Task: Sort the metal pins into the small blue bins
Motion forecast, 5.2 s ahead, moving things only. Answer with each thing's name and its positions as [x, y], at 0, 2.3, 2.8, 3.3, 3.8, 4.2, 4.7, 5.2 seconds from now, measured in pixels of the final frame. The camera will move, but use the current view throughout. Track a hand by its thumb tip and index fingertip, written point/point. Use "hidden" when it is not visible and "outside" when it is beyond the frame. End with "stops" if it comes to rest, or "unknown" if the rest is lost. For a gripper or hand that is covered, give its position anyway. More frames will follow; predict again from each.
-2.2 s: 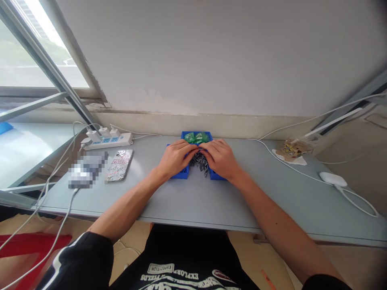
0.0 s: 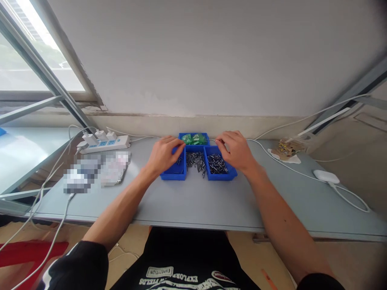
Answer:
dark smartphone with white charging cable: [83, 174] [144, 148] [144, 147] [142, 149] [142, 149] [142, 148] [138, 150] [136, 150]
small metal pin: [216, 140] hidden hidden hidden hidden hidden hidden [213, 147]
left hand: [184, 145]/[184, 147] [148, 157]/[137, 140] [148, 149]/[138, 137] [123, 166]/[117, 150] [134, 152]/[125, 142] [145, 158]/[135, 145] [143, 158]/[132, 149] [177, 153]/[181, 145]
right hand: [217, 142]/[215, 146] [216, 150]/[220, 151] [217, 150]/[220, 151] [217, 150]/[220, 150] [217, 149]/[219, 150] [217, 150]/[219, 152] [217, 150]/[220, 151] [213, 148]/[215, 154]

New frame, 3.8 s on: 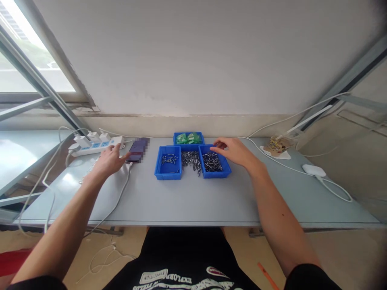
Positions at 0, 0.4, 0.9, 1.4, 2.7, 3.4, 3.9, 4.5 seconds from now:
small metal pin: hidden hidden hidden [207, 146] [194, 153] stops
left hand: [128, 153]/[119, 143] [139, 159]/[129, 147] [137, 159]/[126, 150] [172, 153]/[175, 145] [192, 155]/[191, 156] [190, 154]/[193, 155] [192, 154]/[193, 155] [190, 152]/[193, 150]
right hand: [211, 148]/[213, 149] [210, 149]/[213, 150] [211, 149]/[213, 150] [207, 147]/[209, 153] [196, 154]/[195, 154] [193, 156]/[192, 153] [195, 154]/[192, 155] [197, 153]/[195, 154]

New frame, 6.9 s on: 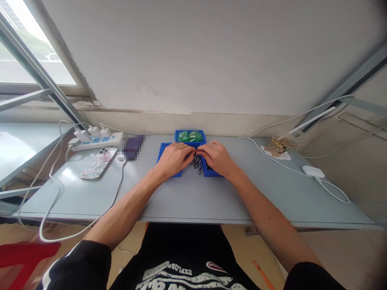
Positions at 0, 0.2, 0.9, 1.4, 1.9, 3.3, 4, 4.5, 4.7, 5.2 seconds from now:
left hand: [194, 152]/[194, 153] [194, 152]/[194, 153] [194, 153]/[195, 153] [193, 152]/[194, 153] [179, 140]/[181, 143] [187, 150]/[189, 149] [192, 153]/[191, 153] [193, 152]/[194, 151] [192, 151]/[192, 150] [189, 150]/[192, 149]

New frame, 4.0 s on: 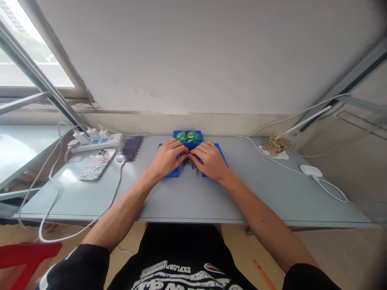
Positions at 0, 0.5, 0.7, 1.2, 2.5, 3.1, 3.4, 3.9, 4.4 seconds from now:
left hand: [189, 154]/[187, 154] [189, 152]/[191, 151] [189, 151]/[189, 151] [185, 151]/[188, 150] [186, 153]/[189, 153] [186, 153]/[188, 155] [187, 153]/[189, 155] [187, 153]/[189, 154] [174, 140]/[171, 147]

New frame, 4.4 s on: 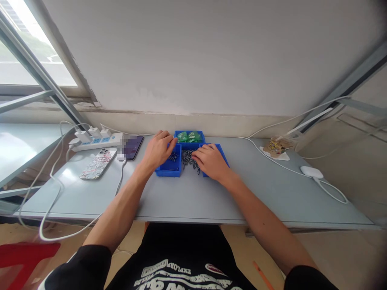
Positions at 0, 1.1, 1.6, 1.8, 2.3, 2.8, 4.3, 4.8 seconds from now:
left hand: [177, 139]/[173, 147] [180, 145]/[184, 144] [183, 147]/[188, 142] [183, 145]/[188, 136] [182, 145]/[186, 145] [183, 147]/[186, 147] stops
right hand: [193, 156]/[192, 157] [189, 151]/[190, 154] [194, 144]/[188, 147] [195, 145]/[188, 148] [192, 145]/[186, 141] [190, 145]/[190, 147] [187, 149]/[186, 147] [189, 147]/[189, 149]

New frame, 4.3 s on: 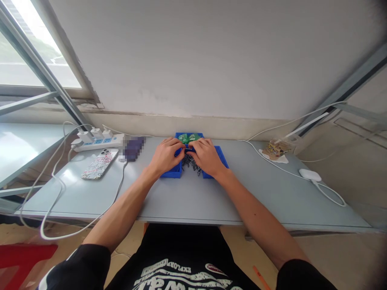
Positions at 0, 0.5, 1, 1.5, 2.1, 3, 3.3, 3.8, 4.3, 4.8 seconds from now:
left hand: [184, 148]/[187, 150] [185, 149]/[187, 151] [185, 150]/[187, 150] [185, 150]/[187, 151] [185, 150]/[187, 151] [185, 150]/[187, 151] [185, 150]/[187, 151] [185, 150]/[187, 152] [183, 148]/[185, 150] [173, 142]/[170, 147]
right hand: [188, 150]/[187, 149] [190, 148]/[189, 151] [188, 149]/[189, 151] [189, 149]/[188, 152] [189, 149]/[190, 150] [188, 150]/[189, 148] [188, 151]/[188, 149] [189, 150]/[189, 151] [189, 151]/[189, 151] [191, 167]/[185, 173]

